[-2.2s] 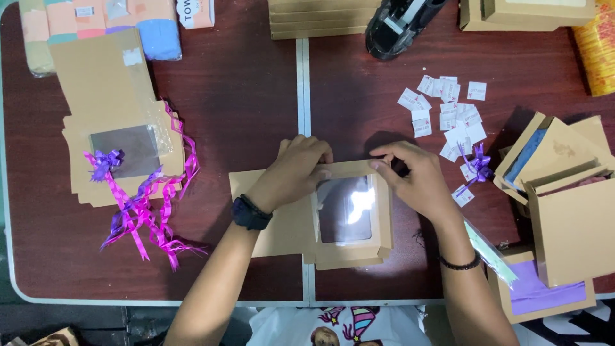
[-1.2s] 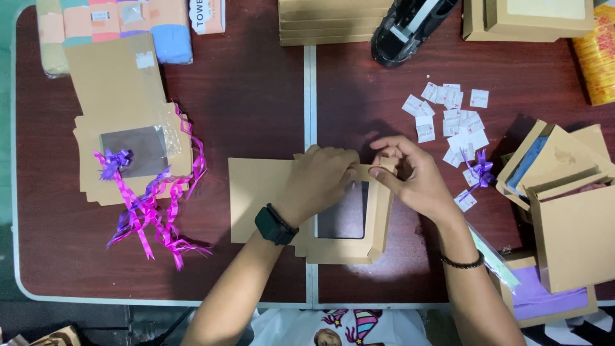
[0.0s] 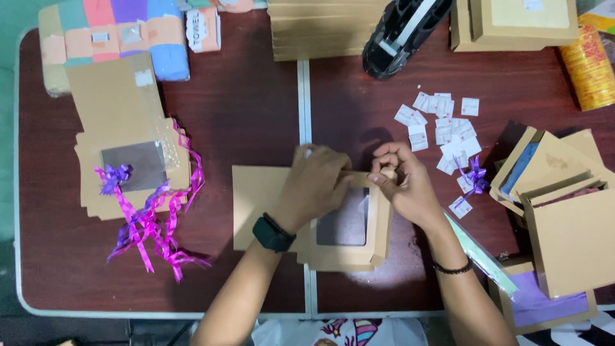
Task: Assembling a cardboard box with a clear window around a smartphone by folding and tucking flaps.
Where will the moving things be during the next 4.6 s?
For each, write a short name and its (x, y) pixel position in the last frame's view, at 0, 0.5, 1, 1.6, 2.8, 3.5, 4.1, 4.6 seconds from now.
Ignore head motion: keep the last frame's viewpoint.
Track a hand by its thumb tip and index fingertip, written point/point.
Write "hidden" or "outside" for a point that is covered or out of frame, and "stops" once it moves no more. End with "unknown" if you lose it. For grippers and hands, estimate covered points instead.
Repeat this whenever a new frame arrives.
left hand: (350, 178)/(348, 173) (336, 174)/(336, 174) (336, 176)/(335, 175) (342, 176)/(342, 173) (336, 178)/(337, 174) (325, 174)/(327, 169) (332, 175)/(334, 172) (316, 170)/(318, 167)
right hand: (371, 177)/(376, 153) (373, 174)/(386, 150) (370, 177)/(377, 138) (370, 179)/(370, 160) (364, 175)/(356, 149) (351, 175)/(346, 155) (360, 174)/(353, 169) (359, 174)/(354, 166)

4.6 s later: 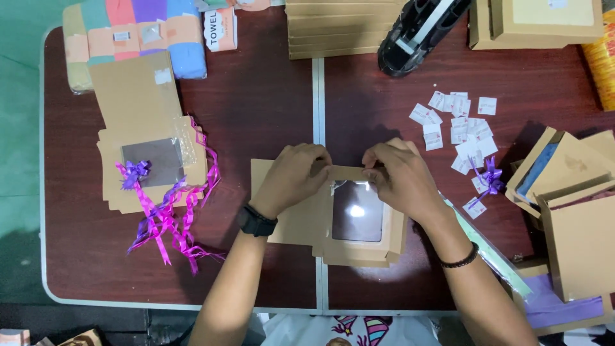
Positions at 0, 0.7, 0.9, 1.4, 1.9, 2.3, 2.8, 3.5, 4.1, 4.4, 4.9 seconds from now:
left hand: (328, 168)/(330, 165) (330, 168)/(331, 167) (333, 171)/(334, 169) (334, 171)/(334, 172) (336, 176)/(337, 174) (329, 177)/(330, 176) (333, 175)/(335, 173) (343, 171)/(342, 171) (348, 164)/(349, 164) (353, 168)/(353, 168) (374, 163)/(370, 167)
right hand: (371, 172)/(366, 164) (374, 172)/(377, 165) (375, 173)/(374, 168) (375, 172)/(374, 171) (374, 178)/(370, 173) (372, 180)/(370, 167) (369, 180)/(381, 147) (368, 180)/(367, 166) (368, 176)/(367, 162) (370, 172)/(372, 159) (375, 165)/(381, 154)

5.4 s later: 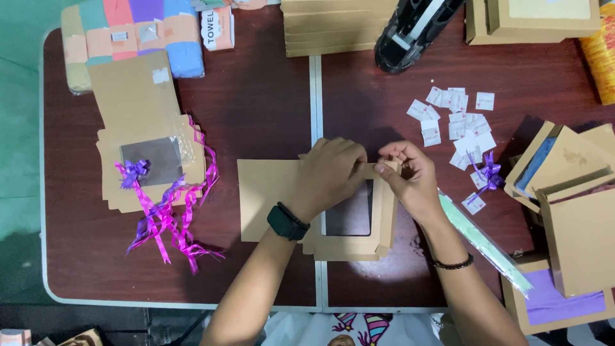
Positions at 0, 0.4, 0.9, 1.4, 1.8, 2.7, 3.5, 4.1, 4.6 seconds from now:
brown cardboard box with clear window: (321, 208) (320, 211) (319, 212) (318, 211) (319, 210) (319, 219) (321, 220) (324, 223) (327, 222)
left hand: (368, 163)/(361, 168) (369, 164)/(363, 170) (371, 164)/(364, 172) (370, 164)/(366, 169) (372, 164)/(367, 167) (371, 168)/(363, 172) (369, 171)/(361, 177) (362, 174)/(352, 182) (356, 177)/(350, 183)
right hand: (376, 164)/(381, 151) (372, 167)/(381, 157) (372, 168)/(379, 158) (373, 167)/(384, 150) (374, 167)/(385, 147) (369, 171)/(379, 147) (367, 175)/(377, 144) (368, 180)/(371, 148) (371, 183)/(371, 153)

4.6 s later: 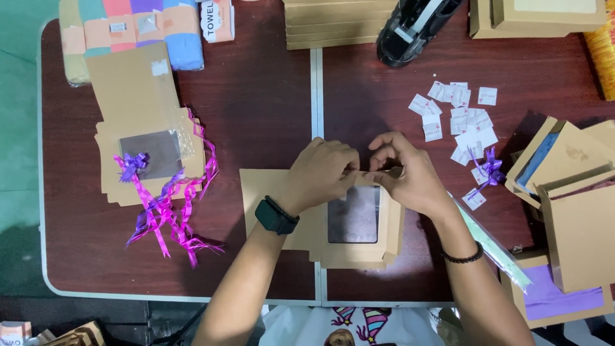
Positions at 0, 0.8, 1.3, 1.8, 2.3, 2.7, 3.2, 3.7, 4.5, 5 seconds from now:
left hand: (356, 171)/(349, 178) (349, 172)/(354, 174) (351, 179)/(352, 161) (345, 167)/(349, 165) (362, 168)/(368, 163) (370, 166)/(369, 164) (372, 166)/(368, 166) (373, 164)/(368, 163) (374, 163)/(370, 163) (371, 163)/(366, 167)
right hand: (370, 178)/(370, 147) (369, 176)/(365, 163) (369, 182)/(368, 162) (376, 163)/(372, 155) (374, 170)/(374, 153) (373, 171)/(373, 149) (376, 170)/(375, 147) (379, 164)/(374, 144) (379, 165)/(379, 152) (381, 166)/(376, 145)

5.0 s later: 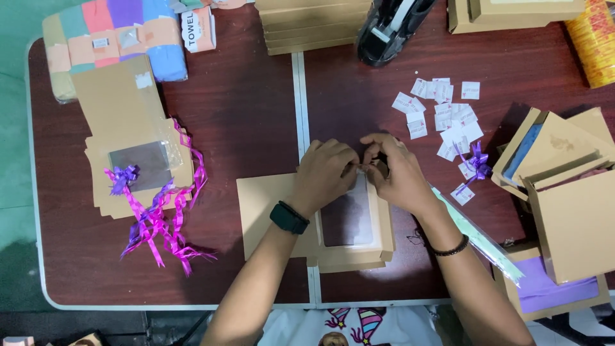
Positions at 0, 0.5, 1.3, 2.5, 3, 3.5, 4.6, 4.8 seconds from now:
left hand: (358, 163)/(354, 167) (358, 163)/(353, 165) (348, 165)/(349, 160) (349, 165)/(349, 163) (349, 164)/(350, 162) (345, 166)/(345, 162) (340, 165)/(341, 161) (340, 166)/(341, 163)
right hand: (369, 166)/(362, 145) (370, 165)/(363, 145) (363, 163)/(356, 142) (367, 163)/(361, 150) (362, 163)/(357, 141) (359, 165)/(353, 148) (357, 164)/(347, 150) (357, 166)/(346, 152)

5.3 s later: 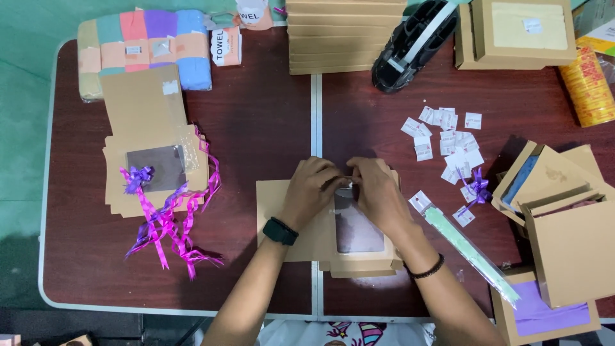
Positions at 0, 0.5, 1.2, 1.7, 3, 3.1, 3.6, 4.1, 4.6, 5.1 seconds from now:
left hand: (343, 178)/(342, 177) (344, 179)/(341, 178) (330, 178)/(330, 177) (331, 180)/(333, 177) (329, 179)/(329, 176) stops
right hand: (358, 180)/(352, 170) (360, 179)/(352, 169) (352, 177)/(347, 165) (352, 177)/(346, 170) (347, 177)/(343, 162) (347, 178)/(342, 159) (341, 178)/(339, 154) (341, 178)/(337, 157) (340, 176)/(334, 162) (338, 179)/(330, 159)

